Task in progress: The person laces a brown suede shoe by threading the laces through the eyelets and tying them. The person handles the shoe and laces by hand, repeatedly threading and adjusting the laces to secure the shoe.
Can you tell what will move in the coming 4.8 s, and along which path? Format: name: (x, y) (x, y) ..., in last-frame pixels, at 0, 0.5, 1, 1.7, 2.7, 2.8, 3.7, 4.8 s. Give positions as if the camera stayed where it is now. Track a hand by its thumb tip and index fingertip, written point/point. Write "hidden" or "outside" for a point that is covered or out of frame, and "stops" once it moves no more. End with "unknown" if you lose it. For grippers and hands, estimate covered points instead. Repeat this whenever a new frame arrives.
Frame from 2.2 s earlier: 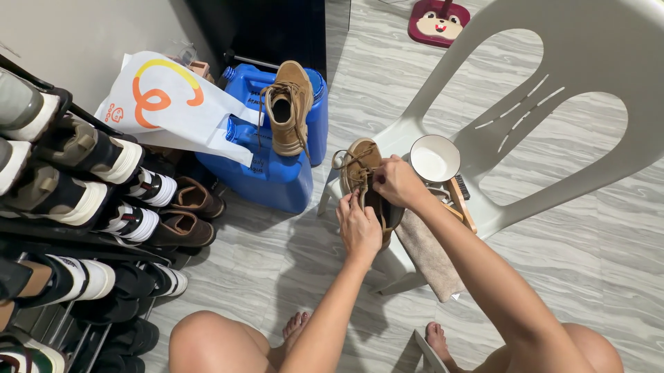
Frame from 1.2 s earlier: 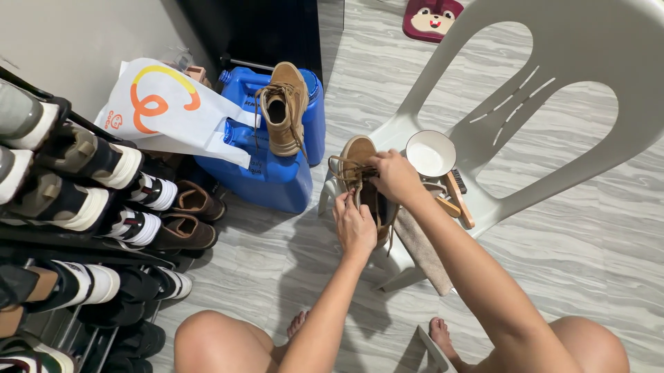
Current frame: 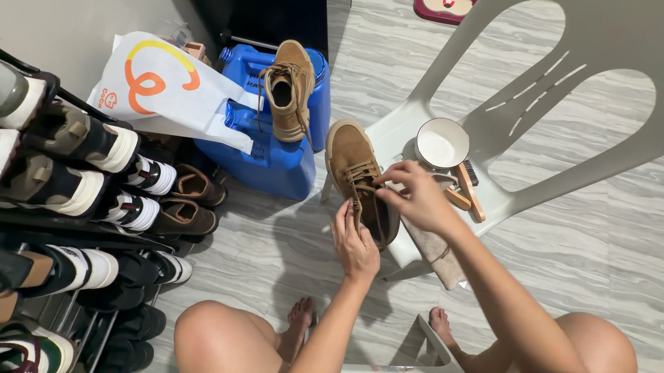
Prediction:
brown suede shoe: (360, 181) (368, 184) (372, 184) (384, 177) (386, 155) (387, 156) (376, 161) (367, 181)
brown shoelace: (364, 180) (371, 185) (376, 188) (388, 185) (389, 165) (390, 165) (391, 165) (383, 168)
left hand: (360, 222)/(353, 201) (370, 234)/(361, 208) (371, 239)/(361, 209) (377, 225)/(356, 193) (369, 189)/(362, 176) (370, 186)/(363, 175) (363, 186)/(357, 178) (373, 176)/(367, 168)
right hand: (381, 193)/(379, 183) (379, 204)/(381, 196) (386, 220)/(386, 211) (409, 202)/(413, 197) (409, 174)/(416, 174) (408, 174)/(417, 170) (473, 164)/(467, 176) (414, 172)/(404, 171)

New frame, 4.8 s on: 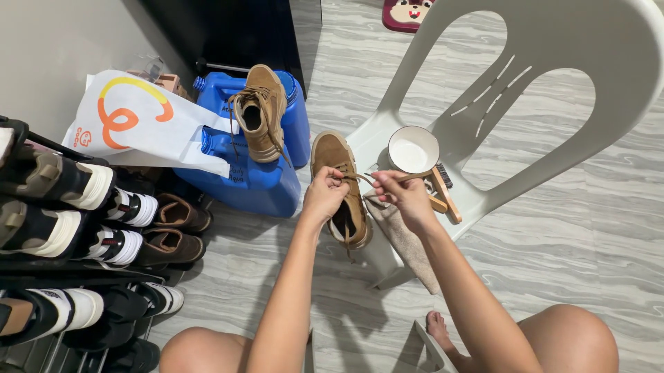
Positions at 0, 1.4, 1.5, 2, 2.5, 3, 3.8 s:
brown suede shoe: (342, 192) (343, 195) (345, 194) (345, 193) (344, 192) (344, 170) (353, 171)
brown shoelace: (356, 177) (351, 180) (353, 179) (339, 173) (343, 210) (347, 169) (355, 171)
left hand: (347, 186)/(341, 178) (346, 181)/(338, 176) (348, 181)/(340, 178) (318, 163)/(303, 163) (309, 313)/(328, 304) (363, 190)/(358, 190) (367, 196)/(353, 201)
right hand: (385, 178)/(377, 178) (357, 182)/(353, 179) (360, 182)/(356, 172) (376, 196)/(388, 178) (376, 194)/(374, 192) (380, 204)/(380, 199) (388, 208)/(389, 204)

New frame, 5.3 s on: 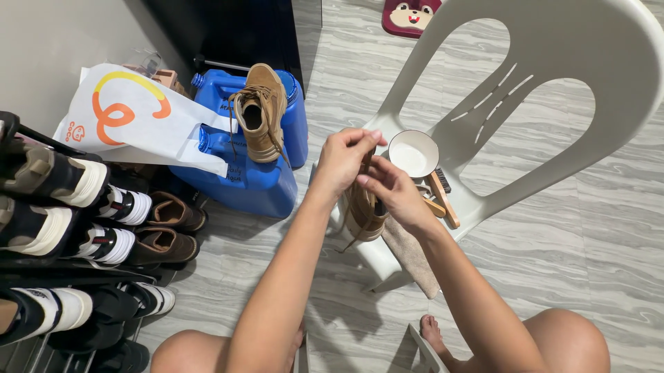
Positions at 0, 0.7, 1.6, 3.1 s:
brown suede shoe: (363, 203) (360, 180) (312, 182) (314, 184)
brown shoelace: (366, 166) (394, 174) (350, 156) (325, 193)
left hand: (374, 134)/(379, 146) (377, 193)/(342, 162) (308, 209)/(300, 184) (318, 221)/(314, 197)
right hand: (365, 179)/(358, 163) (489, 152)/(481, 147) (460, 111)/(466, 107) (321, 189)/(319, 181)

